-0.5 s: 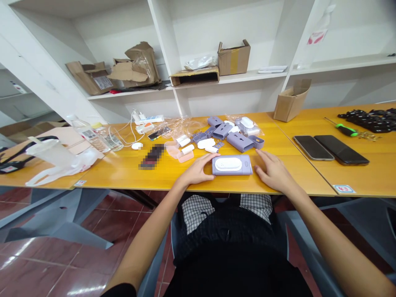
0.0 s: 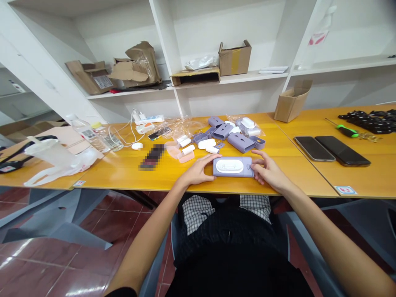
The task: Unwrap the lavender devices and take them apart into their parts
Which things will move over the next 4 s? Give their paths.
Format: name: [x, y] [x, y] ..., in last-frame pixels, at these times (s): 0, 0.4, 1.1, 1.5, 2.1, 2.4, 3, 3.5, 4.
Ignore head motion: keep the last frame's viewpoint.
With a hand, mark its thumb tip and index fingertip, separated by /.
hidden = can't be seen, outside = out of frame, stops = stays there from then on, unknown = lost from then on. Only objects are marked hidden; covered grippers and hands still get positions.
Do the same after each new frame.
lavender device body with white oval top: [228, 167] [228, 169] [229, 166] [230, 167] [230, 162] [229, 164] [228, 163] [228, 162] [226, 159]
lavender end cap: [248, 167] [249, 170] [250, 168] [251, 169] [251, 165] [248, 167] [255, 167] [273, 164] [258, 168]
left hand: [214, 178]/[222, 156] [212, 179]/[222, 158] [216, 176]/[211, 165] [219, 178]/[210, 168] [223, 165]/[213, 162] [220, 164]/[210, 162] [219, 164]/[208, 162] [218, 163]/[208, 160] [218, 160]/[206, 160]
right hand: [249, 166]/[251, 152] [247, 170]/[248, 152] [249, 168]/[242, 157] [249, 169]/[242, 159] [249, 164]/[246, 160] [246, 166]/[244, 160] [252, 165]/[252, 159] [269, 162]/[269, 159] [256, 167]/[252, 158]

